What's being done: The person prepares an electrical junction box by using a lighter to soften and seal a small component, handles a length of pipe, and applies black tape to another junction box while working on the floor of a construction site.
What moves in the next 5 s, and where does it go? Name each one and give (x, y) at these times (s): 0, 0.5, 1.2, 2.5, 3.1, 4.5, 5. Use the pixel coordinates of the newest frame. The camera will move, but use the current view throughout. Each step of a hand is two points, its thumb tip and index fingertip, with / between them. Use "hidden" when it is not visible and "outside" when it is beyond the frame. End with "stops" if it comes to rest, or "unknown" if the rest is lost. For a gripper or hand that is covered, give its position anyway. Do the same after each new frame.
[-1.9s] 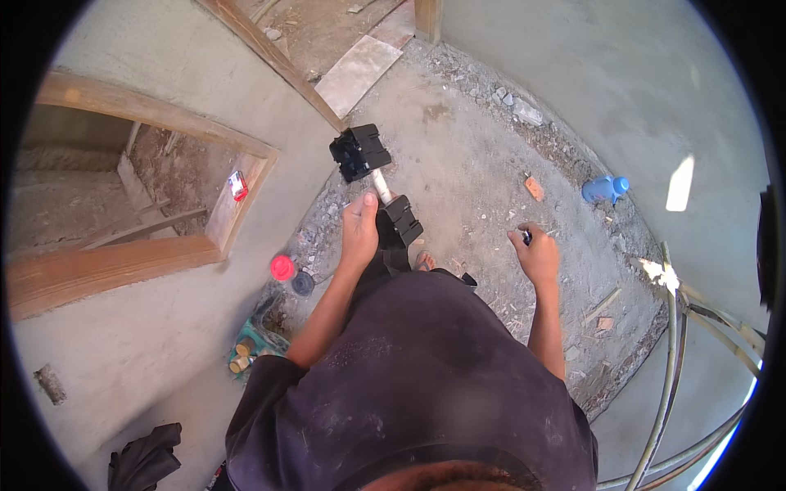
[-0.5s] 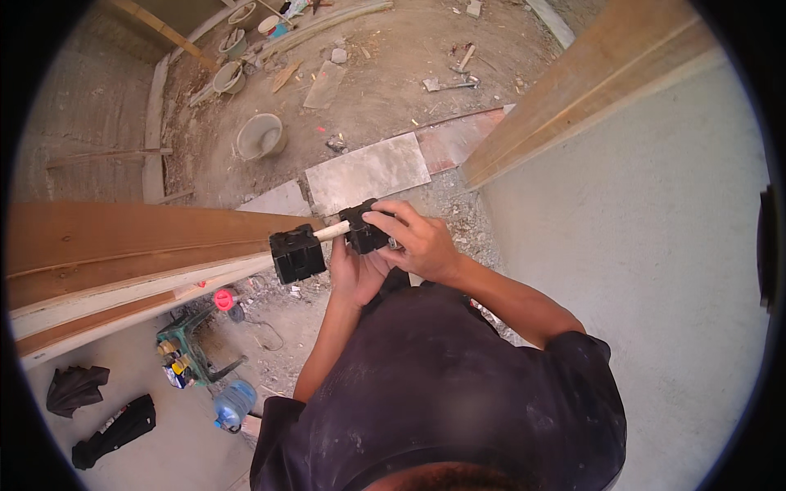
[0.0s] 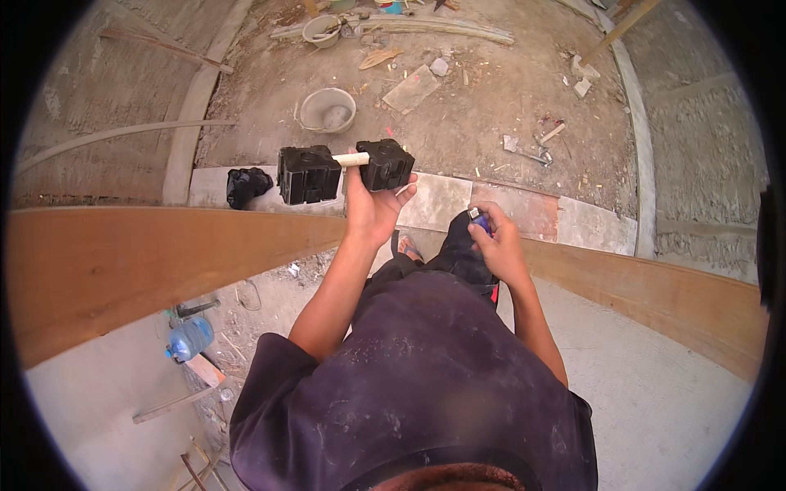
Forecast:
pair of black junction boxes joined by a short pipe: (349, 160) (375, 73) outside outside outside hidden hidden
purple lighter: (480, 222) (453, 105) outside outside outside hidden outside
left hand: (347, 152)/(393, 150) (360, 57)/(392, 58) outside outside outside unknown
right hand: (469, 226)/(474, 208) (452, 84)/(438, 105) outside/(469, 0) outside outside unknown

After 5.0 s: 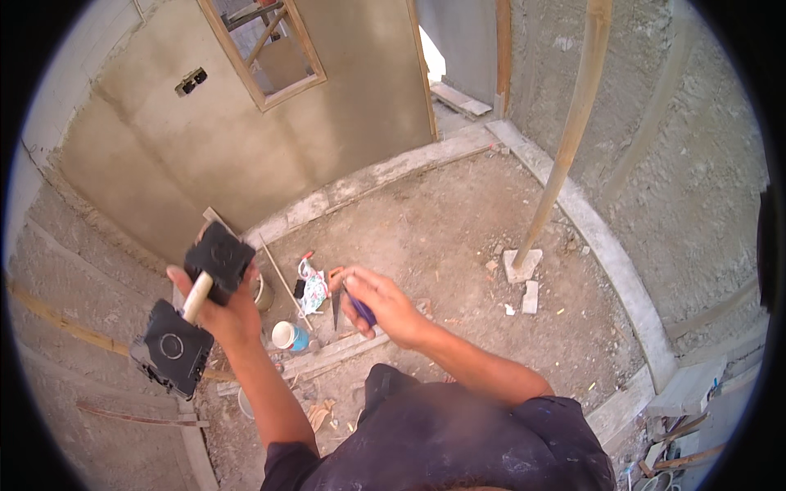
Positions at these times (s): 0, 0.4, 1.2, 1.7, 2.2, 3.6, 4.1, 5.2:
pair of black junction boxes joined by a short pipe: (196, 297) (287, 376) (261, 366) (318, 305) (397, 249) (375, 278) (383, 305) (376, 248)
purple lighter: (361, 308) (324, 267) (321, 243) hidden hidden (358, 281) (364, 308) (364, 275)
left hand: (167, 277)/(205, 236) (276, 370)/(294, 362) (259, 365)/(263, 361) (312, 299)/(313, 305) (389, 250)/(389, 260) (376, 272)/(365, 297) (376, 306)/(366, 319) (378, 247)/(353, 264)
right hand: (347, 280)/(332, 289) (315, 271)/(312, 273) (317, 248)/(319, 248) (299, 206)/(309, 207) (342, 205)/(341, 211) (354, 287)/(363, 277) (357, 313)/(368, 305) (352, 278)/(371, 275)

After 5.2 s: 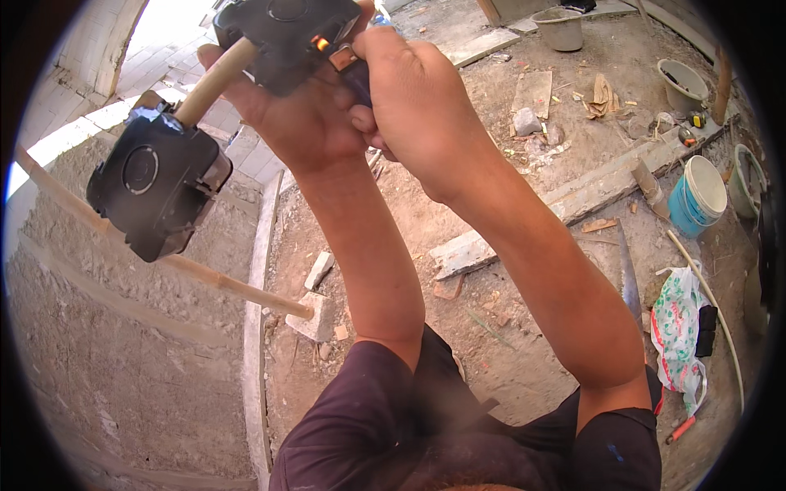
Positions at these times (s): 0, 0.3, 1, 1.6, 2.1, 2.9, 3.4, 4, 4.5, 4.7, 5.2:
pair of black junction boxes joined by a short pipe: (214, 83) (217, 86) (217, 93) (201, 103) (205, 103) (200, 106) (193, 110) stops
purple lighter: (354, 74) (352, 70) (342, 77) (326, 81) (322, 78) (323, 79) (317, 77) (317, 78) (312, 79) stops
left hand: (200, 72)/outside (207, 75)/(269, 1) (194, 85)/outside (184, 89)/(255, 6) (175, 103)/(257, 1) (178, 92)/(250, 5) (175, 93)/(245, 7) (176, 93)/(237, 12) stops
right hand: (372, 33)/(345, 96) (377, 33)/(347, 94) (370, 43)/(338, 113) (351, 54)/(326, 105) (353, 49)/(328, 99) (350, 52)/(335, 115) (347, 51)/(329, 109) (344, 52)/(322, 112) (345, 50)/(313, 103) (346, 52)/(315, 105) (345, 54)/(321, 100)

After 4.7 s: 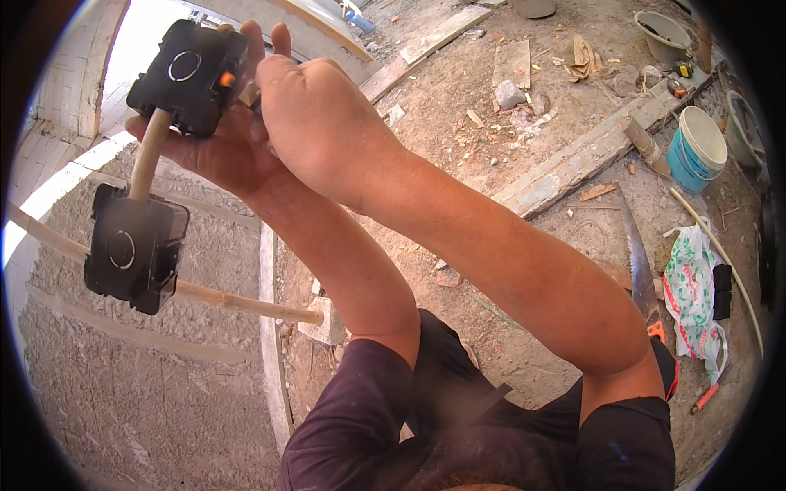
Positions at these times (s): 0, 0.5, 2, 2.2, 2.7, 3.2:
pair of black junction boxes joined by a short pipe: (149, 155) (150, 153) (151, 173) stops
left hand: (134, 136)/(166, 53) (134, 138)/(168, 53) (130, 186)/(140, 90) (125, 182)/(148, 72) (119, 167)/(156, 57) (112, 158)/(163, 47)
right hand: (277, 62)/(264, 119) (277, 64)/(271, 113) (266, 68)/(263, 127) (270, 68)/(268, 136) stops

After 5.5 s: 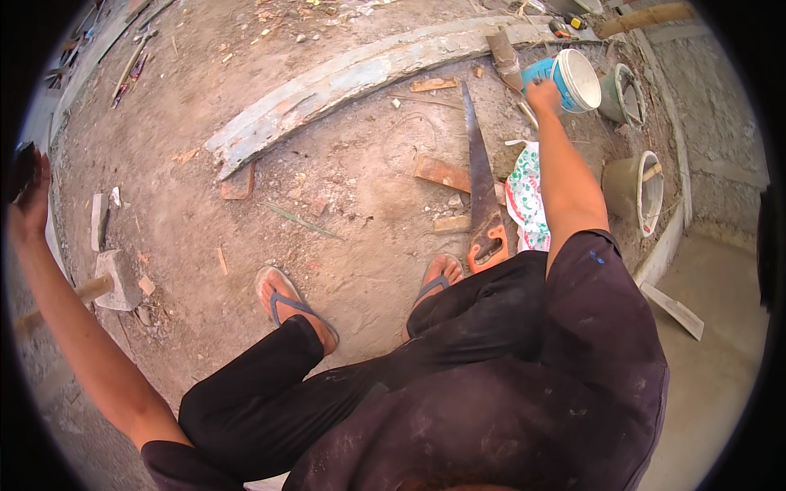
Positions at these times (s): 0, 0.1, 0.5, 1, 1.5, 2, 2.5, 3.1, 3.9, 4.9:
purple lighter: hidden hidden hidden (521, 50) outside outside outside outside outside outside
long white conduit pipe: (528, 114) (534, 120) (528, 119) (506, 16) outside hidden hidden outside outside outside
right hand: (528, 83)/(534, 83) (539, 107)/(542, 107) (535, 132)/(539, 129) (516, 44)/(513, 13) outside outside outside outside outside outside

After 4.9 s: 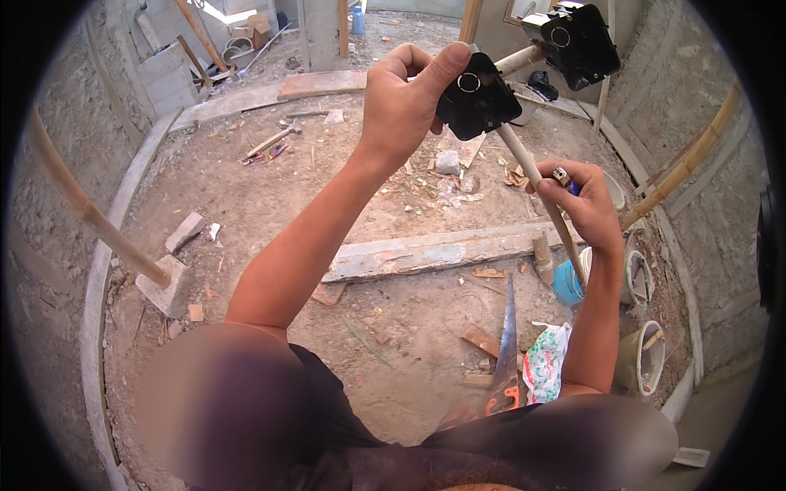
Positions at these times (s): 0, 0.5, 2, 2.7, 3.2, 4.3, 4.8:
pair of black junction boxes joined by a short pipe: (518, 59) (493, 47) (507, 51) (514, 65) (493, 61) (484, 27) outside
purple lighter: (566, 182) (547, 180) (539, 177) (501, 129) (473, 109) (553, 146) (560, 152)
long white conduit pipe: (543, 194) (518, 149) (515, 150) (531, 198) (541, 239) (527, 169) (545, 121)
left hand: (463, 51)/(441, 81) (439, 40)/(451, 74) (462, 44)/(431, 86) (481, 55)/(435, 88) (471, 56)/(437, 93) (418, 13)/(421, 52) outside
right hand: (537, 182)/(530, 176) (526, 181)/(543, 173) (518, 171)/(529, 162) (499, 129)/(495, 108) (483, 109)/(485, 107) (529, 132)/(519, 138) (527, 124)/(553, 117)

